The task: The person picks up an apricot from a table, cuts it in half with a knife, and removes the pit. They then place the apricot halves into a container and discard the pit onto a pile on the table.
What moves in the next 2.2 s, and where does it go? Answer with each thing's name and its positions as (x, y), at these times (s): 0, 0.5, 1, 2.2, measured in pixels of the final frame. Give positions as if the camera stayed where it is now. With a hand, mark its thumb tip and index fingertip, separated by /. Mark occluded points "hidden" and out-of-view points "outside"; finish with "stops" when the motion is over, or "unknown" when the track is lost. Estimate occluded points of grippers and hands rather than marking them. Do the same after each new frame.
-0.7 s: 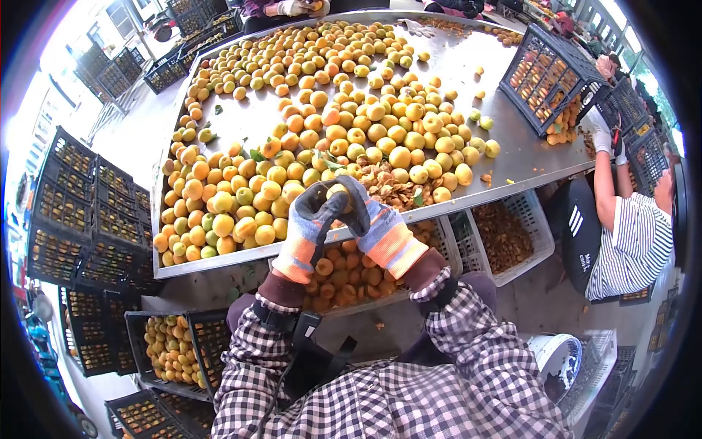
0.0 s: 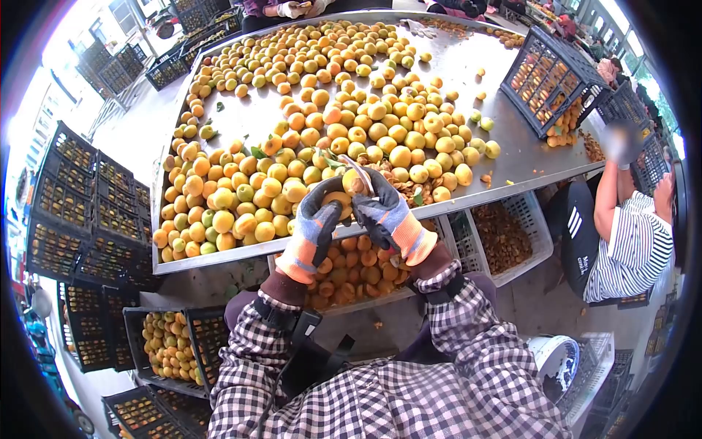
small paring knife: (361, 176) (369, 175) (435, 140) (454, 135)
apricot half with pit: (353, 182) (362, 181) (357, 206) (370, 208)
hollow apricot half: (337, 204) (362, 253) hidden hidden
left hand: (332, 203)/(337, 179) (353, 206)/(352, 185) (353, 203)/(356, 189) (385, 219)/(382, 201)
right hand: (352, 197)/(350, 171) (363, 194)/(358, 170) (408, 157)/(405, 140) (429, 140)/(418, 130)

